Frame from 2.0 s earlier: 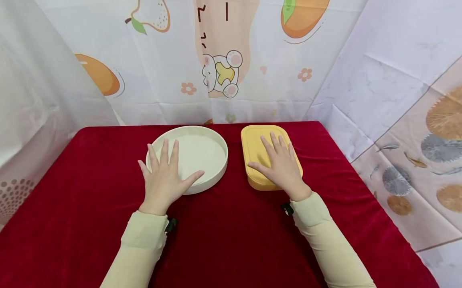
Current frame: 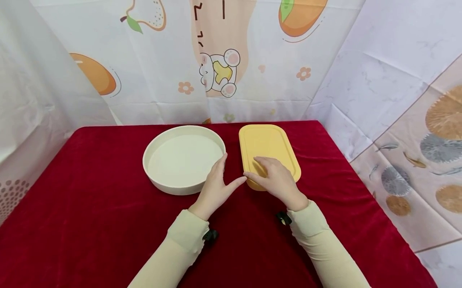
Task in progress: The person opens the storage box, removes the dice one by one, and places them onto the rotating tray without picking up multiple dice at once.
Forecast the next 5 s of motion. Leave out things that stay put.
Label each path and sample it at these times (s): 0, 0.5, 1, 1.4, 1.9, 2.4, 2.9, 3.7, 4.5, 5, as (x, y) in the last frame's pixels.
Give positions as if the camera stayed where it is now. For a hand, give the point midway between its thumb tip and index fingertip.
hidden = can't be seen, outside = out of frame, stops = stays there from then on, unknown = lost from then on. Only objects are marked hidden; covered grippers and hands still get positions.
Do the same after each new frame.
yellow storage box lid: (269, 153) (269, 153) (269, 153) (268, 152) (268, 151) (269, 151) (273, 141) (295, 131) (312, 138) (320, 144)
left hand: (233, 165) (242, 170) (246, 173) (248, 174) stops
right hand: (248, 167) (250, 171) (250, 173) (250, 177) (249, 178) (251, 175) (263, 156) (313, 135) (347, 138) (361, 145)

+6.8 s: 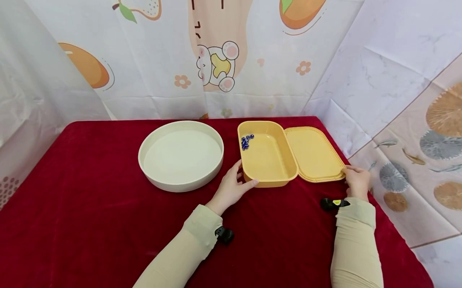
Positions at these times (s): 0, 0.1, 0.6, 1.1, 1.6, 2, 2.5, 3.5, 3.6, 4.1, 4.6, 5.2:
left hand: (248, 169) (248, 170) (248, 169) (247, 169) (247, 165) (231, 153) (192, 148) (149, 151) (149, 152) (151, 158) (150, 162) (147, 163)
right hand: (343, 168) (341, 168) (341, 167) (344, 162) (344, 148) (323, 131) (292, 117) (262, 110) (259, 110) (253, 120) (252, 129) (250, 135)

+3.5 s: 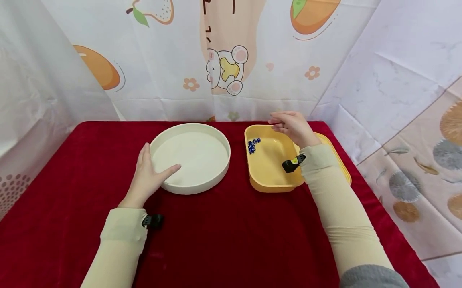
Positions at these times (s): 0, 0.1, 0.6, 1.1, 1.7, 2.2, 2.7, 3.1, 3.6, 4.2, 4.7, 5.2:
small blue die: (258, 140) (258, 140) (258, 140) (258, 140) (258, 140) (258, 140) (258, 141) (260, 138) (261, 128) (258, 116) (243, 117) (224, 124)
left hand: (158, 152) (157, 153) (159, 159) (158, 163) (155, 164) stops
right hand: (270, 114) (268, 114) (261, 123) (259, 133) (257, 138) (256, 140) (256, 141) (259, 138) (260, 128) (256, 118) (242, 117) (223, 125)

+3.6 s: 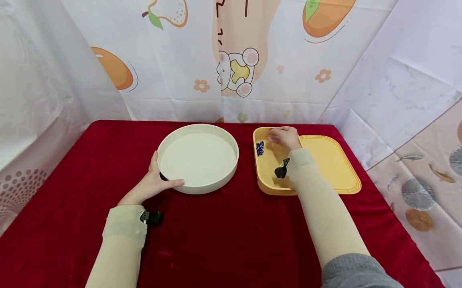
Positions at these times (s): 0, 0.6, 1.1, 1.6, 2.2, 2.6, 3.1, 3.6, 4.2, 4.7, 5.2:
small blue die: (271, 130) (268, 118) (253, 119) (234, 126) (214, 136) (203, 146) (195, 152) (190, 161) (191, 164) stops
right hand: (269, 130) (266, 120) (251, 119) (233, 126) (212, 138) (200, 147) (191, 155) (185, 163) (185, 167) stops

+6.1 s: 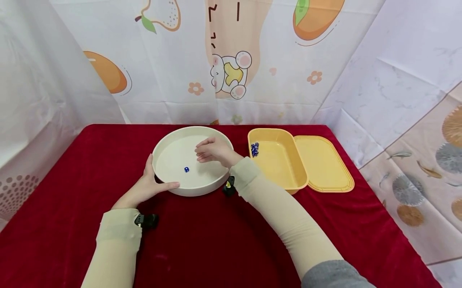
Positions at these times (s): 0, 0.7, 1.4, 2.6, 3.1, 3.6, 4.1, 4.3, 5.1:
right hand: (192, 149) (218, 126) (249, 122) (256, 138) (255, 140) (255, 142) (254, 144) stops

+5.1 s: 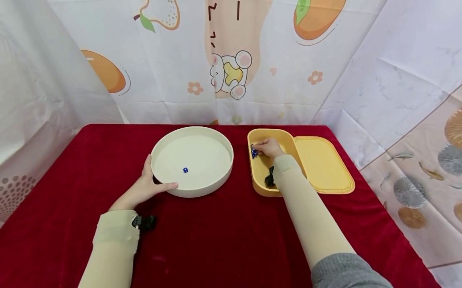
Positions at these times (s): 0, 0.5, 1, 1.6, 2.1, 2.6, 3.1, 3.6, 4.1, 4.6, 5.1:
small blue die: (253, 146) (253, 147) (256, 145) (259, 133) (254, 121) (242, 119) (226, 125) (212, 141) (201, 152) (195, 161) (193, 169)
right hand: (252, 147) (251, 147) (255, 143) (258, 132) (252, 122) (240, 119) (223, 127) (208, 142) (198, 154) (191, 164) (189, 172)

